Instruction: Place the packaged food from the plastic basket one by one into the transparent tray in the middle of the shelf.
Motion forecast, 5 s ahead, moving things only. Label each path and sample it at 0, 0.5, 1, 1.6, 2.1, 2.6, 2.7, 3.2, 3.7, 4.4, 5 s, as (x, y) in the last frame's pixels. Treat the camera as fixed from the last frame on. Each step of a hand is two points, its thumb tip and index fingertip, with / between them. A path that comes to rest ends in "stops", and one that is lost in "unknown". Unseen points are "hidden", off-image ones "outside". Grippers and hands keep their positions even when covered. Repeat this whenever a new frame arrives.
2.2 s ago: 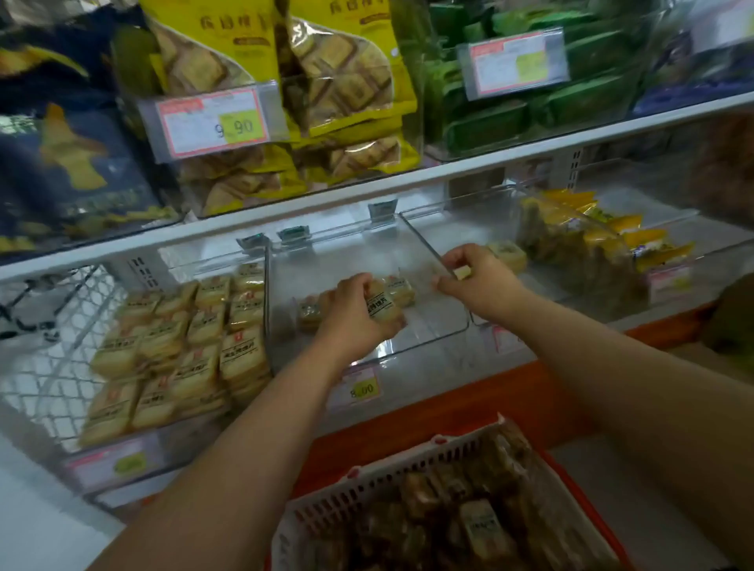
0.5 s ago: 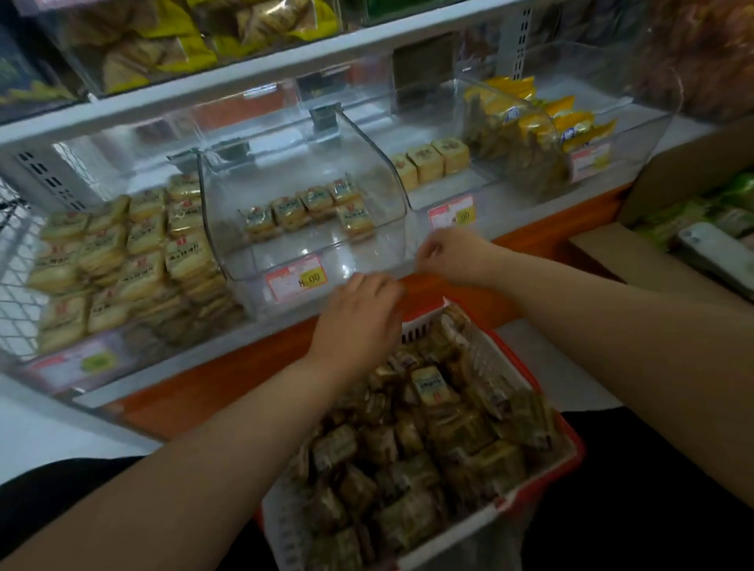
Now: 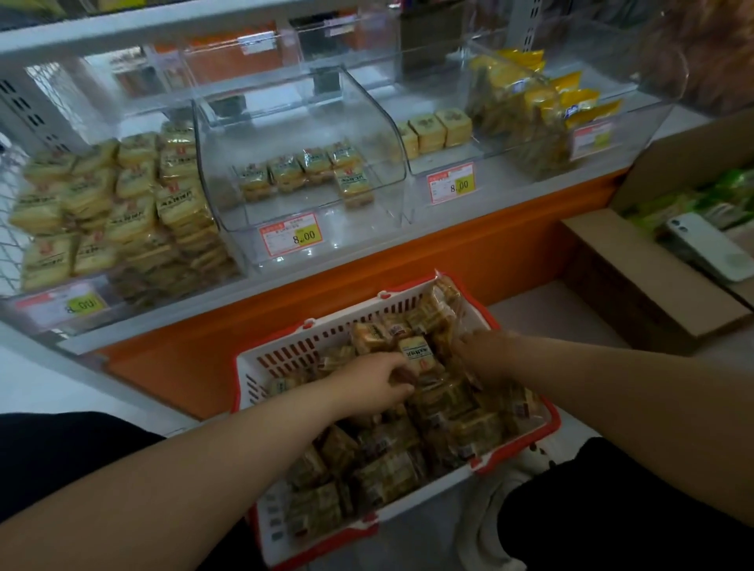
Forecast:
black-label wrapped cracker packet: hidden (374, 321) (256, 302) (50, 227) (86, 236) (91, 235) (79, 240) stops
green-label wrapped cracker packet: hidden hidden hidden hidden hidden hidden hidden hidden hidden (349, 348) (269, 306)
left hand: (415, 384)/(419, 373) (380, 352)/(372, 292) (273, 349)/(240, 232) (77, 251)/(31, 189) (97, 254)/(95, 211) (121, 262)/(86, 214) (149, 264)/(102, 220) (336, 363)/(342, 346) (393, 434)/(399, 407) (340, 341)/(341, 311) (255, 322)/(250, 295)
right hand: (473, 383)/(453, 348) (393, 320)/(363, 294) (265, 281)/(263, 282) (188, 238)/(197, 235) (258, 249)/(263, 218) (277, 257)/(264, 221) (290, 265)/(275, 235) (376, 372)/(370, 362) (429, 419)/(424, 378) (374, 348)/(341, 335) (284, 310)/(287, 292)

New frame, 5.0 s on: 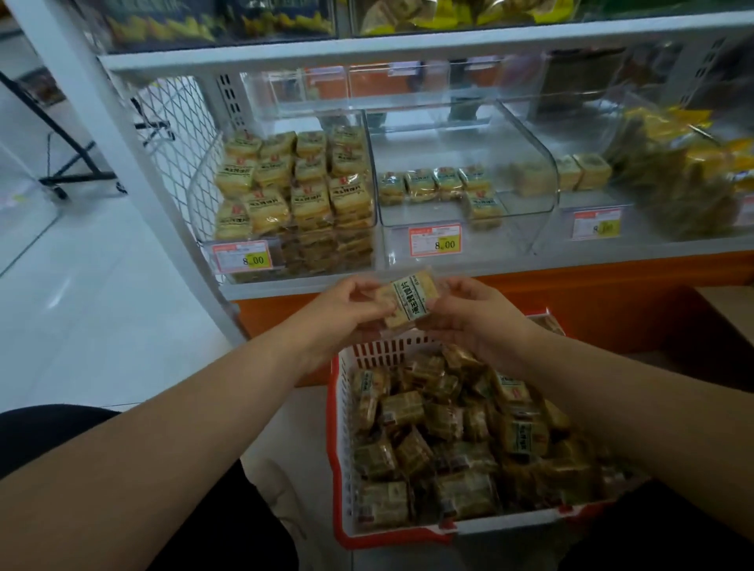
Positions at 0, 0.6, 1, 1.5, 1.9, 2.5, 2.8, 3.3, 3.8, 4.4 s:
green-label wrapped cracker packet: (409, 298) (436, 239) (456, 186) (454, 212) (452, 213) (458, 208) (455, 209) stops
left hand: (394, 309)/(389, 285) (430, 212)/(411, 193) (472, 224)/(450, 160) (451, 229)/(446, 204) (455, 230)/(459, 193) (484, 225)/(462, 187) (469, 211)/(453, 184) (523, 331)/(524, 318) (522, 392)/(521, 363) (485, 309)/(487, 340)
right hand: (424, 305)/(423, 290) (461, 236)/(455, 232) (476, 190)/(477, 189) (545, 160)/(542, 163) (544, 169)/(540, 168) (544, 175)/(541, 175) (544, 186)/(543, 184) (523, 333)/(524, 332) (594, 439)/(584, 417) (515, 349)/(503, 317)

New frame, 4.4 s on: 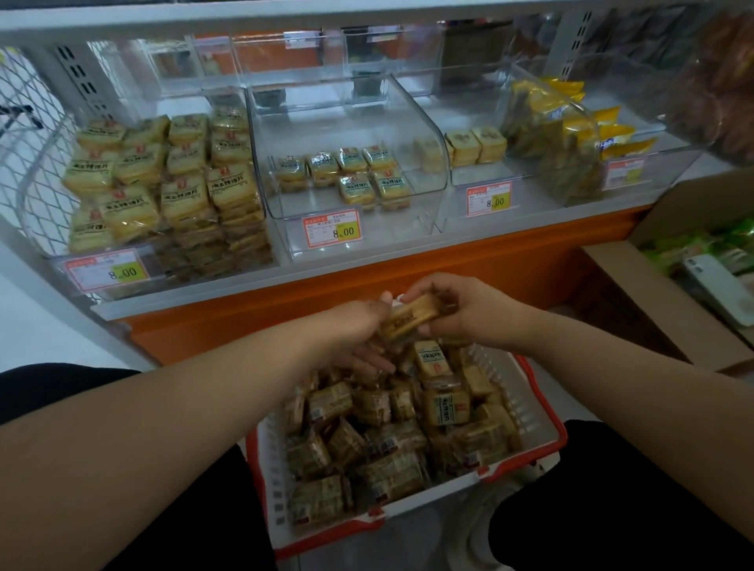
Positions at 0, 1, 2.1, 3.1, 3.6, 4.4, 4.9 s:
black-label wrapped cracker packet: (410, 318) (282, 287) (88, 217) (79, 218) stops
green-label wrapped cracker packet: hidden hidden hidden hidden hidden (326, 360) (317, 226)
left hand: (391, 295)/(399, 324) (268, 266)/(262, 245) (84, 236)/(96, 186) (340, 391)/(340, 391) (337, 389)/(349, 375) (308, 373)/(327, 335) (321, 235)/(283, 199)
right hand: (419, 332)/(404, 302) (291, 282)/(302, 277) (117, 222)/(147, 196) (354, 407)/(355, 395) (392, 447)/(378, 431) (322, 345)/(329, 322) (322, 245)/(332, 240)

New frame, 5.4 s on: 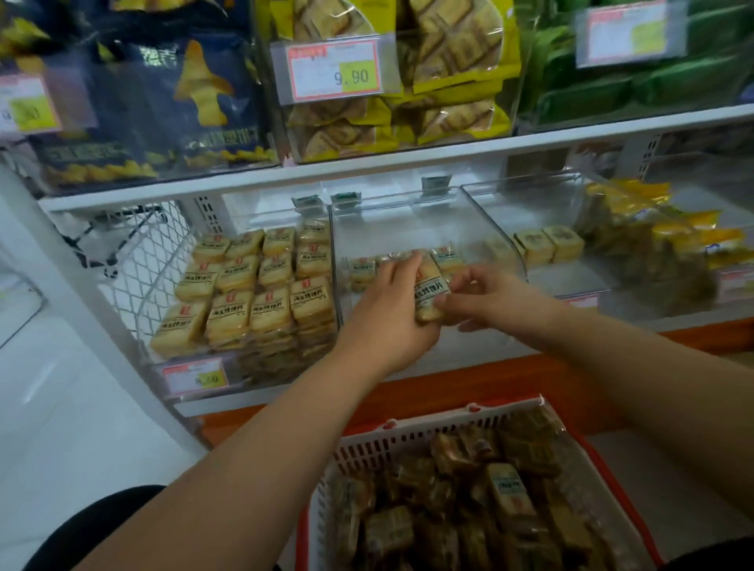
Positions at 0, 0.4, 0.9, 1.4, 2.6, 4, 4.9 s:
green-label wrapped cracker packet: (429, 288) (414, 293) (395, 296) (403, 297) (396, 295) stops
left hand: (444, 320)/(421, 246) (422, 314)/(409, 272) (400, 315)/(400, 273) (430, 314)/(425, 270) (476, 467)/(484, 461) (415, 344)/(423, 298) (365, 284)/(366, 281)
right hand: (432, 303)/(449, 296) (512, 272)/(506, 249) (512, 270)/(506, 248) (512, 268)/(506, 246) (502, 493)/(515, 479) (435, 333)/(436, 290) (399, 305)/(394, 303)

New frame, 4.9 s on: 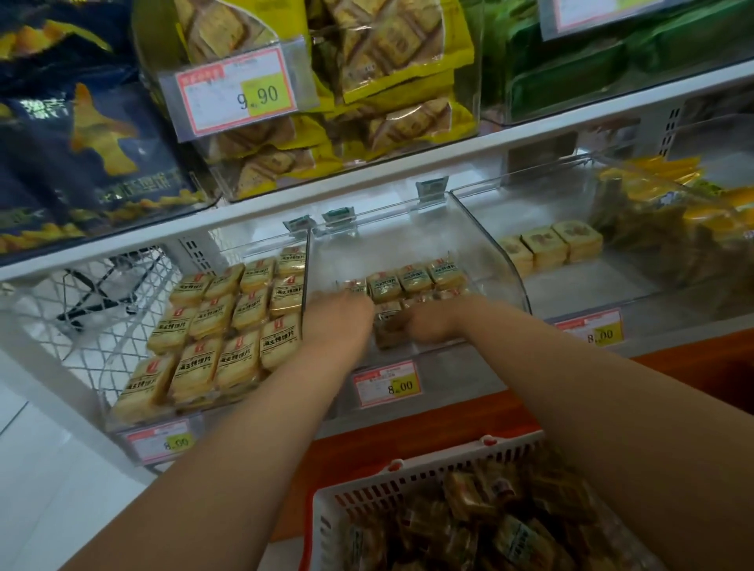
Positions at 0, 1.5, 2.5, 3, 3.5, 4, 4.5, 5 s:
black-label wrapped cracker packet: hidden hidden hidden hidden hidden (419, 485) (380, 376) (247, 278)
left hand: (347, 314)/(350, 309) (392, 314)/(388, 318) (420, 399)/(418, 345) outside outside/(463, 556) (402, 519)/(411, 448) (373, 439)/(399, 364) (245, 297)/(240, 257)
right hand: (389, 333)/(387, 328) (444, 329)/(442, 333) (443, 394)/(436, 375) outside outside (441, 506)/(434, 489) (403, 371)/(401, 357) (300, 283)/(310, 275)

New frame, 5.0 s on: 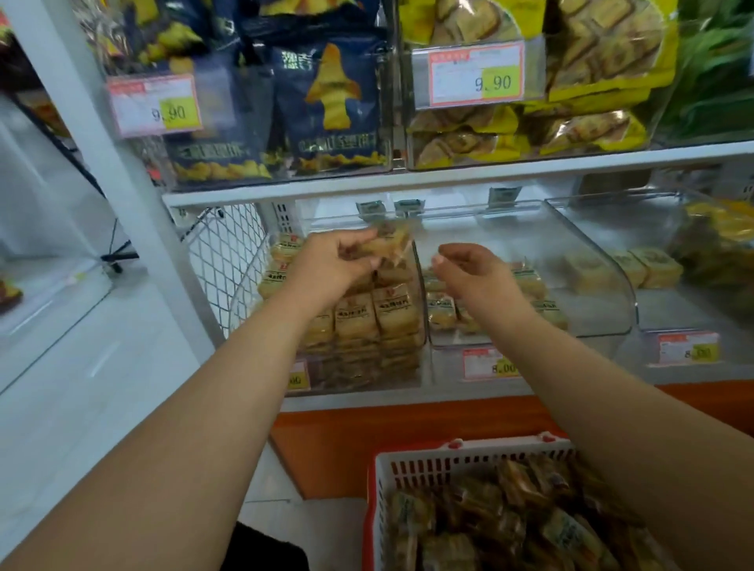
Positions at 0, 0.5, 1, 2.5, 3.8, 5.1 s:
black-label wrapped cracker packet: (384, 244) (389, 228) stops
green-label wrapped cracker packet: hidden hidden hidden (536, 519) (554, 351) (571, 345)
left hand: (379, 261)/(378, 224) (383, 238)/(379, 215) (387, 266)/(381, 235) (495, 481)/(505, 518) (546, 342)/(526, 306) (587, 315)/(564, 316)
right hand: (435, 256)/(437, 252) (412, 283)/(417, 273) (437, 286)/(439, 274) (563, 540)/(545, 502) (563, 323)/(567, 308) (635, 315)/(637, 299)

